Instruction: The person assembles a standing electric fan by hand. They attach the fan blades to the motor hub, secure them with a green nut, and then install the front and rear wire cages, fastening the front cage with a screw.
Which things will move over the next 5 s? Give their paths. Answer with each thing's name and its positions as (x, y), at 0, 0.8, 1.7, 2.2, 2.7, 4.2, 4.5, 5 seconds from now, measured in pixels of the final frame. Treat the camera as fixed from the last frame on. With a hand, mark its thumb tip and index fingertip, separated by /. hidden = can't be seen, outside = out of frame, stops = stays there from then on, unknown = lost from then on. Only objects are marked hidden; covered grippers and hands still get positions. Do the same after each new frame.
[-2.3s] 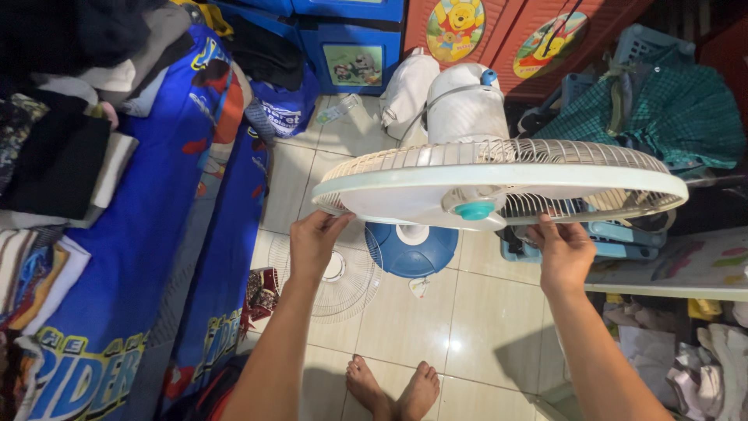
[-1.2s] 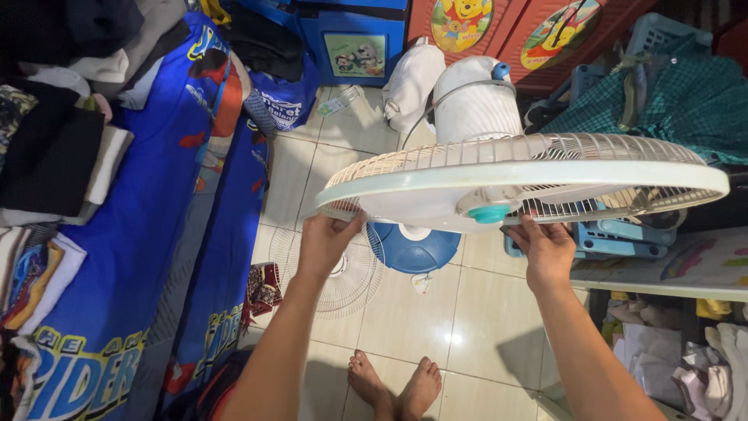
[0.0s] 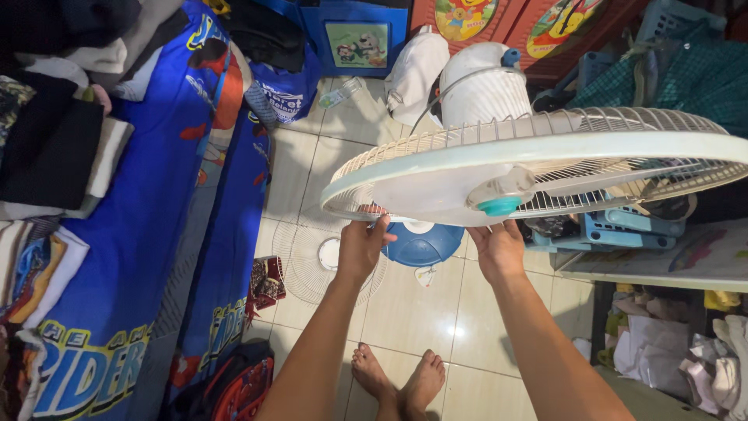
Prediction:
standing fan with white head and rear cage: (503, 175) (522, 160) (480, 167) stops
white wire front fan cage: (333, 254) (333, 254) (333, 254) (330, 263) (275, 304) (565, 225) (558, 208) (549, 208)
left hand: (388, 219)/(386, 217) (394, 215)/(387, 208) (317, 315)/(302, 310) (318, 312)/(304, 310) (242, 322)/(242, 320) (372, 273)/(356, 239) (379, 246)/(364, 216) (388, 237)/(361, 206)
right hand: (493, 212)/(491, 200) (471, 202)/(455, 198) (349, 300)/(351, 279) (333, 312)/(334, 269) (310, 325)/(304, 309) outside outside/(745, 170) outside/(712, 161)

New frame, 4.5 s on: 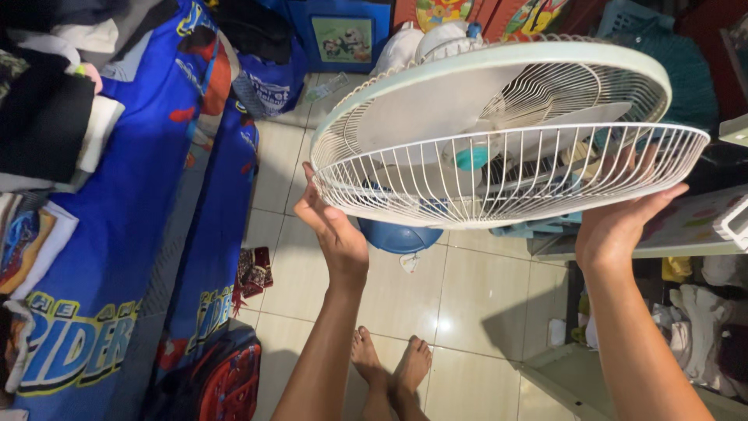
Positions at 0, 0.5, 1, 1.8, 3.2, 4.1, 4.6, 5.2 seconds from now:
standing fan with white head and rear cage: (482, 115) (482, 115) (475, 116) (462, 117) (476, 122) (457, 122) (471, 120) (477, 117)
white wire front fan cage: (497, 179) (491, 181) (494, 168) (489, 159) (498, 160) (472, 166) (475, 158) (471, 158)
left hand: (330, 206)/(320, 183) (340, 199)/(320, 177) (339, 192)/(310, 157) (337, 180)/(307, 147) (400, 172)/(338, 118) (382, 183)/(327, 131) (358, 179)/(315, 132) (327, 188)/(306, 145)
right hand: (685, 193)/(646, 140) (663, 185)/(624, 135) (661, 175)/(627, 129) (655, 160)/(632, 125) (612, 178)/(588, 153) (525, 111)/(532, 75) (587, 108)/(615, 50) (610, 105)/(628, 66)

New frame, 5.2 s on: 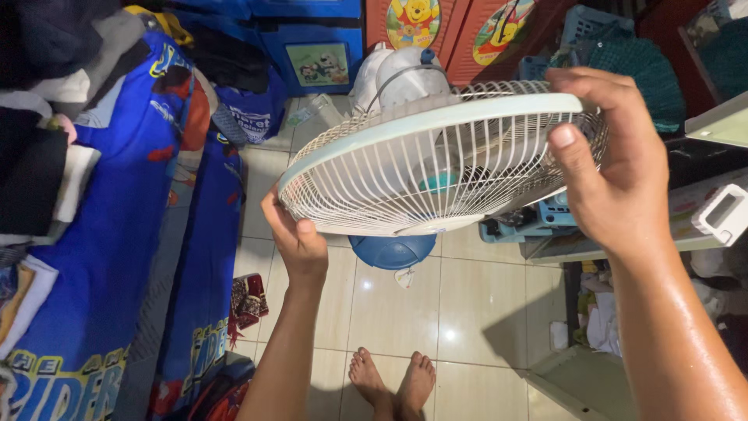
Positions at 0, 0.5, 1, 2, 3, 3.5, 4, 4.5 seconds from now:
standing fan with white head and rear cage: (435, 146) (446, 150) (450, 148) (450, 148) (466, 150) (470, 154) (471, 159) (469, 161)
white wire front fan cage: (442, 178) (454, 187) (460, 184) (455, 184) (469, 185) (473, 188) (475, 196) (473, 196)
left hand: (305, 218)/(284, 177) (477, 213)/(449, 86) (410, 215)/(356, 125) (374, 220)/(312, 143) (476, 194)/(438, 97) (470, 199)/(432, 111) (467, 205)/(431, 112) (468, 205)/(436, 112)
right hand: (552, 128)/(564, 92) (500, 173)/(533, 101) (554, 154)/(567, 104) (589, 149)/(592, 95) (528, 167)/(543, 132) (526, 161)/(546, 129) (541, 159)/(542, 134) (554, 169)/(549, 131)

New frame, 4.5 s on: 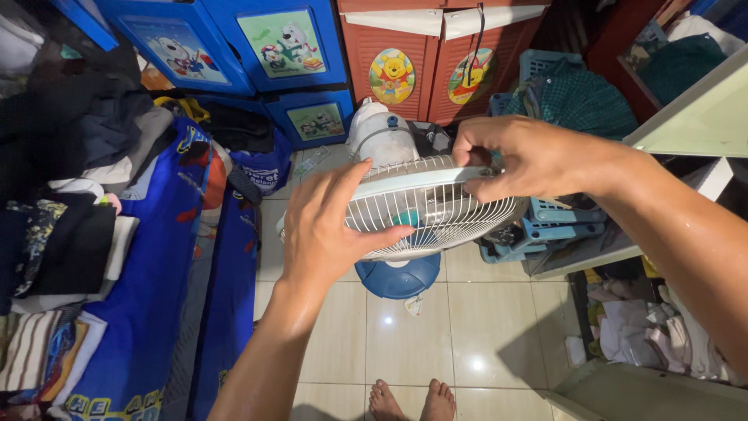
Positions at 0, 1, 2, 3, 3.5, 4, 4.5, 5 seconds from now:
left hand: (408, 228)/(368, 162) (402, 222)/(354, 166) (386, 244)/(333, 182) (386, 246)/(335, 187) (385, 240)/(330, 185) (373, 244)/(316, 190) (409, 250)/(328, 175) (414, 237)/(369, 165)
right hand: (473, 194)/(466, 165) (471, 185)/(459, 154) (479, 193)/(480, 170) (473, 201)/(471, 182) (472, 182)/(477, 166) (473, 196)/(467, 160) (463, 213)/(462, 172) (491, 189)/(492, 164)

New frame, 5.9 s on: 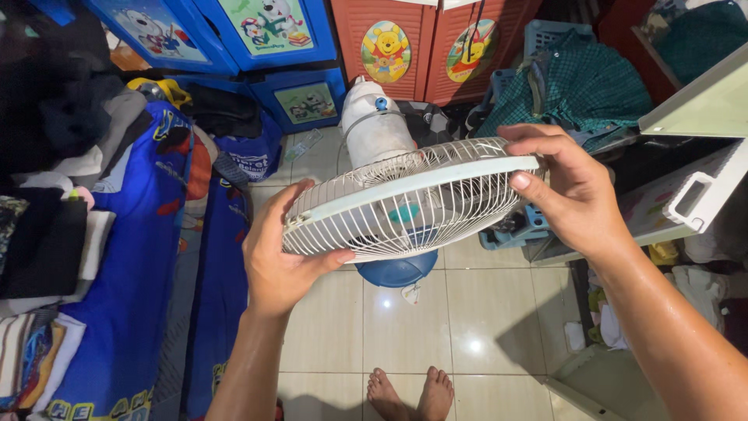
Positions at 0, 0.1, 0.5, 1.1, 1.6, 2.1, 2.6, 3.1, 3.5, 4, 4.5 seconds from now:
white wire front fan cage: (408, 216) (406, 216) (398, 220) (398, 223) (398, 230) (396, 225) (398, 221) (398, 225) (396, 221) (397, 208) (397, 208)
left hand: (357, 253)/(301, 183) (350, 252)/(297, 186) (305, 257)/(267, 201) (328, 267)/(257, 205) (281, 264)/(254, 220) (277, 271)/(236, 222) (273, 255)/(265, 227) (263, 254)/(256, 223) (254, 260)/(251, 232) (290, 284)/(271, 257) (277, 347)/(242, 302)
right hand: (510, 180)/(509, 149) (511, 179)/(514, 142) (535, 159)/(519, 135) (527, 170)/(508, 142) (549, 182)/(520, 156) (547, 174)/(513, 156) (547, 176)/(520, 155) (536, 185)/(523, 147) (540, 197)/(556, 152) (466, 273)/(499, 231) (434, 349)/(481, 289)

